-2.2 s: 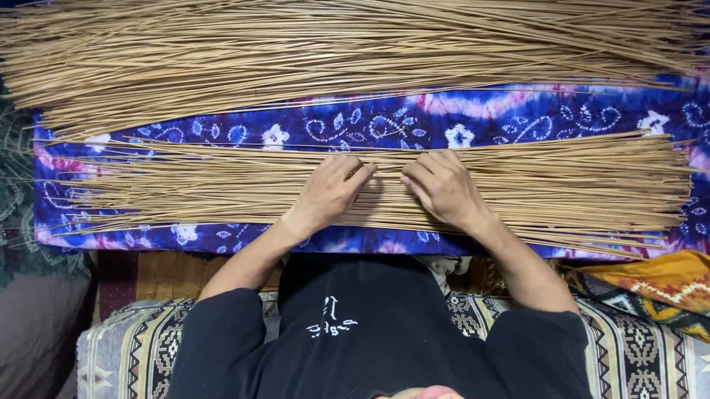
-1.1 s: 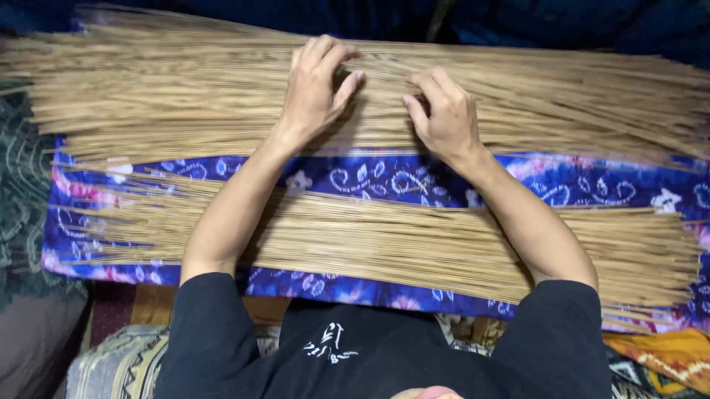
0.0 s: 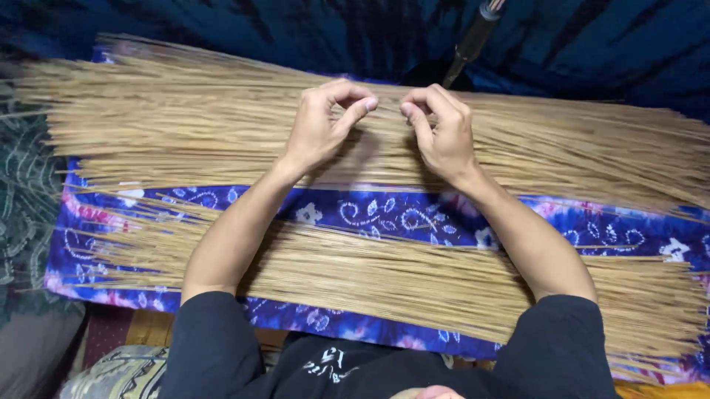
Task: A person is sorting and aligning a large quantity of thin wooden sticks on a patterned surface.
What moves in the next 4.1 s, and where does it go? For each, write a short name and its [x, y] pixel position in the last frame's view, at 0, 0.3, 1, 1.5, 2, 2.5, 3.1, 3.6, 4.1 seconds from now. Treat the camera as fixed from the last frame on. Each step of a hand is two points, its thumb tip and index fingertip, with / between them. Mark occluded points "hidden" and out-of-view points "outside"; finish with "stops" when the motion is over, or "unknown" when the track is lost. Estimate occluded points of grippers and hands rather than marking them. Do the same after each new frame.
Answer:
left hand: [375, 101]/[378, 100] [379, 178]/[385, 143] [528, 349]/[551, 324] outside/[579, 391] [500, 340]/[508, 326] [399, 274]/[397, 256] [402, 275]/[404, 266] [395, 241]/[392, 227] [380, 202]/[376, 193]
right hand: [404, 102]/[402, 107] [407, 158]/[404, 163] [612, 352]/[607, 350] [588, 388]/[600, 391] [629, 362]/[651, 364] [510, 264]/[509, 260] [551, 298]/[551, 293] [519, 248]/[526, 248] [486, 201]/[490, 196]

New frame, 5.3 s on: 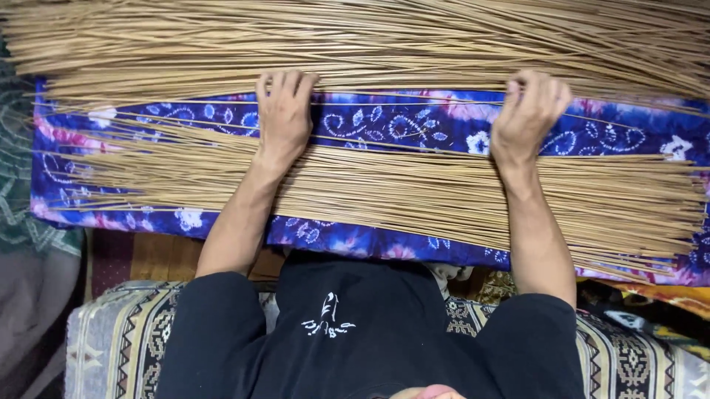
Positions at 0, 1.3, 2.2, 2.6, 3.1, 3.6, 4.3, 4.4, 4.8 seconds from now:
thin wooden stick: [399, 94] [454, 87] [425, 34] [208, 73] [384, 135] [389, 155] hidden hidden hidden
left hand: [296, 91]/[315, 76] [302, 88]/[320, 73] [414, 144]/[446, 144] [348, 131]/[381, 121] [306, 123]/[330, 125] [365, 190]/[363, 181] [331, 167]/[332, 164] [336, 166]/[336, 157] [323, 110]/[323, 105]
right hand: [517, 87]/[510, 83] [438, 138]/[450, 101] [389, 161]/[392, 120] [437, 132]/[417, 130] [508, 129]/[509, 129] [422, 172]/[429, 170] [435, 182]/[439, 179] [438, 180]/[442, 175] [441, 116]/[438, 109]

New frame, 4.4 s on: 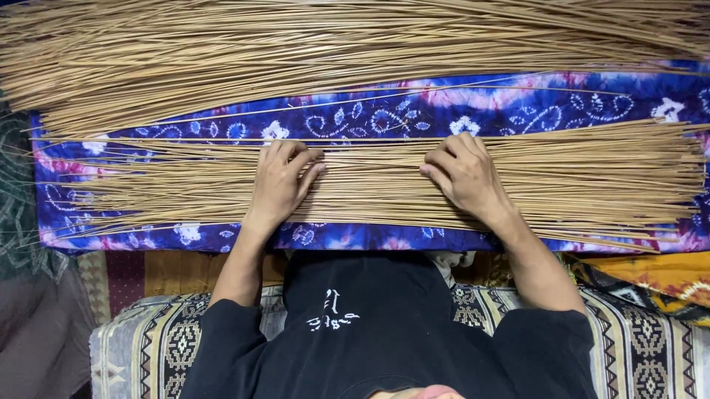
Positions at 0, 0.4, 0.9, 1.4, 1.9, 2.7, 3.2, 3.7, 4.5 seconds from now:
thin wooden stick: [366, 99] [364, 97] [364, 107] [371, 92] [388, 53] [215, 103] [365, 140] stops
left hand: [321, 165]/[320, 156] [303, 111]/[303, 106] [288, 111]/[297, 109] [287, 108]/[290, 100] [260, 110]/[275, 102] [333, 128]/[241, 135] [306, 154]/[306, 149] [302, 156]/[306, 147] [322, 106]/[324, 93]
right hand: [425, 168]/[429, 162] [421, 103]/[417, 97] [417, 106]/[428, 99] [466, 90]/[472, 92] [522, 102]/[552, 97] [406, 165]/[402, 160] [465, 150]/[467, 149] [511, 148]/[510, 139] [436, 89]/[436, 83]

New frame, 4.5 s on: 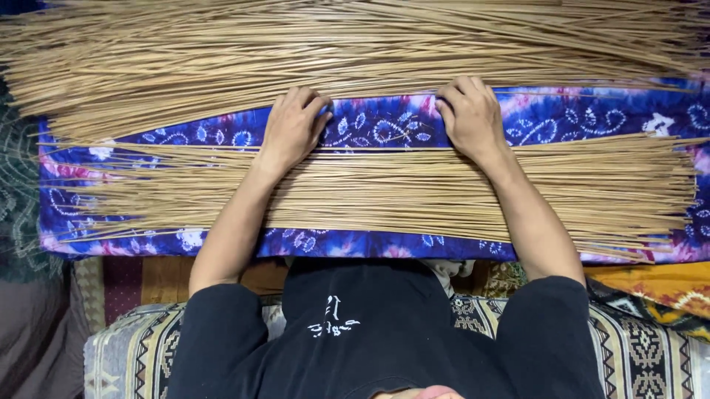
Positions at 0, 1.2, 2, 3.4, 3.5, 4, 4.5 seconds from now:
thin wooden stick: hidden [390, 92] [400, 99] [243, 78] [223, 105] [378, 144] [377, 148]
left hand: [328, 118]/[329, 105] [316, 105]/[316, 96] [300, 103]/[301, 91] [361, 115]/[312, 113] [366, 129]/[337, 111] [291, 140]/[302, 137] [325, 164]/[334, 158]
right hand: [437, 103]/[438, 98] [520, 74]/[499, 65] [450, 102]/[445, 76] [412, 143]/[399, 135] [422, 145]/[412, 139] [518, 153]/[506, 150] [494, 161]/[477, 156]

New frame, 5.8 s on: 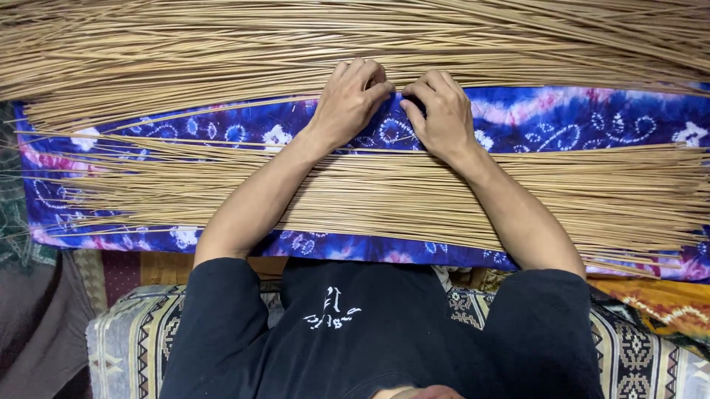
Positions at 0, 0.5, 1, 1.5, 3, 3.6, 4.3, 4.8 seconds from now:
thin wooden stick: hidden hidden hidden hidden [375, 92] [382, 104] [454, 120] [442, 103]
left hand: [390, 91]/[392, 86] [381, 78]/[376, 74] [353, 26]/[354, 36] outside [312, 95]/[311, 92] [288, 99]/[294, 92] [324, 134]/[332, 126] [269, 120]/[282, 114]
right hand: [401, 101]/[405, 94] [402, 103]/[407, 94] [403, 107]/[407, 97] [404, 108]/[405, 97] [436, 84]/[441, 80] [437, 109]/[460, 93] [486, 145]/[451, 124] [474, 120]/[447, 116]

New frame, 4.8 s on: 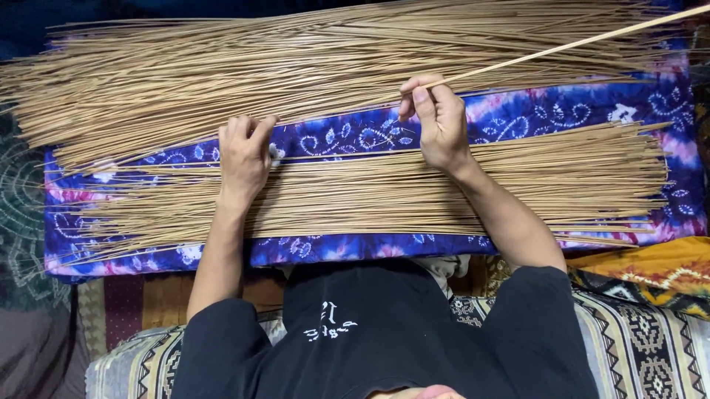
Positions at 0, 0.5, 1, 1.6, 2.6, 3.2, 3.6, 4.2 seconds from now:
thin wooden stick: [399, 94] [368, 97] [345, 105] [375, 115] [386, 152] [383, 152] hidden hidden
left hand: [264, 130]/[274, 122] [252, 115]/[270, 102] [280, 107]/[294, 93] [310, 132]/[321, 122] [323, 160]/[330, 161] [348, 187]/[349, 179] [330, 126]/[329, 117] [328, 120]/[323, 112]
right hand: [418, 88]/[399, 92] [415, 93]/[408, 92] [427, 105]/[423, 105] [405, 107]/[402, 94] [423, 146]/[428, 145] [456, 177]/[459, 172] [415, 123]/[416, 115] [402, 105]/[406, 102]

